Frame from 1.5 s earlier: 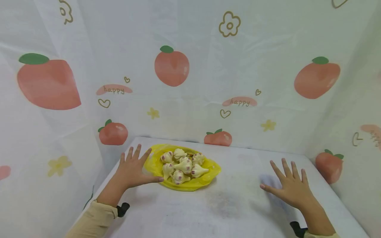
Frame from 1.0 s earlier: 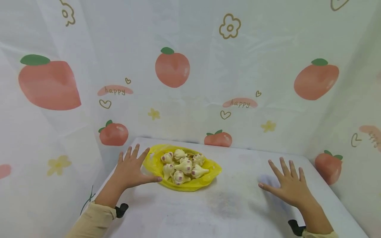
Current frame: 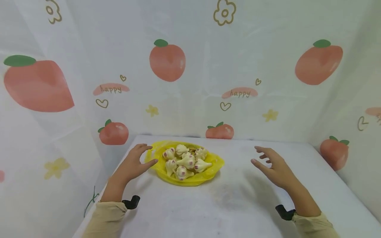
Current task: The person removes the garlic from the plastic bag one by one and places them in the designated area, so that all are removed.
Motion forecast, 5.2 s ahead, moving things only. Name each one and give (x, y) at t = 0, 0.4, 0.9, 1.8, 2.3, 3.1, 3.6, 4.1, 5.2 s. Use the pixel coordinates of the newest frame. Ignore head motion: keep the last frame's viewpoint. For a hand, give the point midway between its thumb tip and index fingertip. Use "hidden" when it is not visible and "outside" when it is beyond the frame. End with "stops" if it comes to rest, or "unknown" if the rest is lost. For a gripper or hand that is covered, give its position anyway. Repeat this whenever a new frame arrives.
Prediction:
white garlic bulb: (188, 161) (188, 161) (188, 161) (188, 161) (187, 160) (198, 153) (230, 154) (257, 160) (265, 161)
left hand: (151, 156) (153, 145) (153, 148) (154, 152) (153, 153) (155, 157) stops
right hand: (253, 156) (227, 151) (198, 146) (185, 163) (186, 161) (198, 155) (230, 155) (258, 162) (268, 163)

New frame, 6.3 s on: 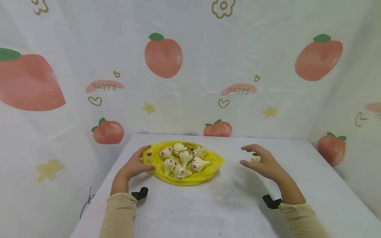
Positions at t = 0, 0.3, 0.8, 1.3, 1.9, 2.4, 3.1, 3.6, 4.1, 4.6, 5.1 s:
white garlic bulb: (199, 165) (199, 165) (199, 165) (197, 163) (197, 159) (212, 146) (238, 150) (240, 153) stops
right hand: (241, 156) (221, 158) (193, 160) (191, 165) (192, 161) (208, 148) (235, 150) (237, 153) (237, 152) (226, 145) (189, 158)

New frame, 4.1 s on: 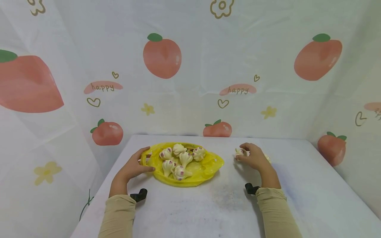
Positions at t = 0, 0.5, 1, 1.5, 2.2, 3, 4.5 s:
white garlic bulb: (180, 173) (180, 173) (180, 173) (180, 173) (179, 174) (208, 150) (279, 156)
right hand: (237, 152) (225, 146) (189, 159) (176, 171) (176, 175) (209, 151) (281, 156)

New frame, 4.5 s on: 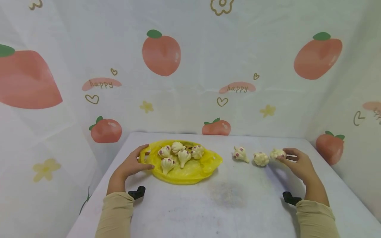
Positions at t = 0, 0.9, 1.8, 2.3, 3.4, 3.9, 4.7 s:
right hand: (280, 155) (277, 157) (265, 143) (224, 136) (193, 149) stops

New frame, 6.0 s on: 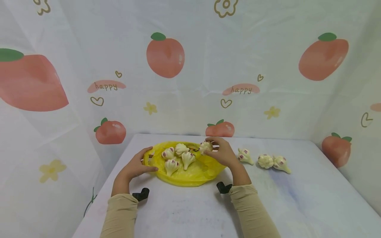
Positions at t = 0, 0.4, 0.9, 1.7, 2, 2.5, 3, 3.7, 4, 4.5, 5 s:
white garlic bulb: (205, 147) (208, 146) (209, 146) (212, 149) (215, 149) (217, 151) (220, 152) (228, 154) (232, 156) (238, 158) (243, 162)
right hand: (203, 146) (206, 145) (207, 145) (211, 148) (213, 148) (216, 149) (219, 151) (227, 152) (231, 154) (237, 156) (242, 160)

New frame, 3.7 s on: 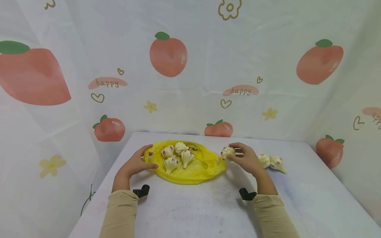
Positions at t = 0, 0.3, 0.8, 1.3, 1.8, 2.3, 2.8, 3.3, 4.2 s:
white garlic bulb: (228, 153) (231, 155) (237, 157) (242, 161) (242, 163) (242, 169) stops
right hand: (226, 152) (230, 154) (235, 155) (241, 159) (242, 162) (243, 162) (241, 158) (223, 152) (189, 146)

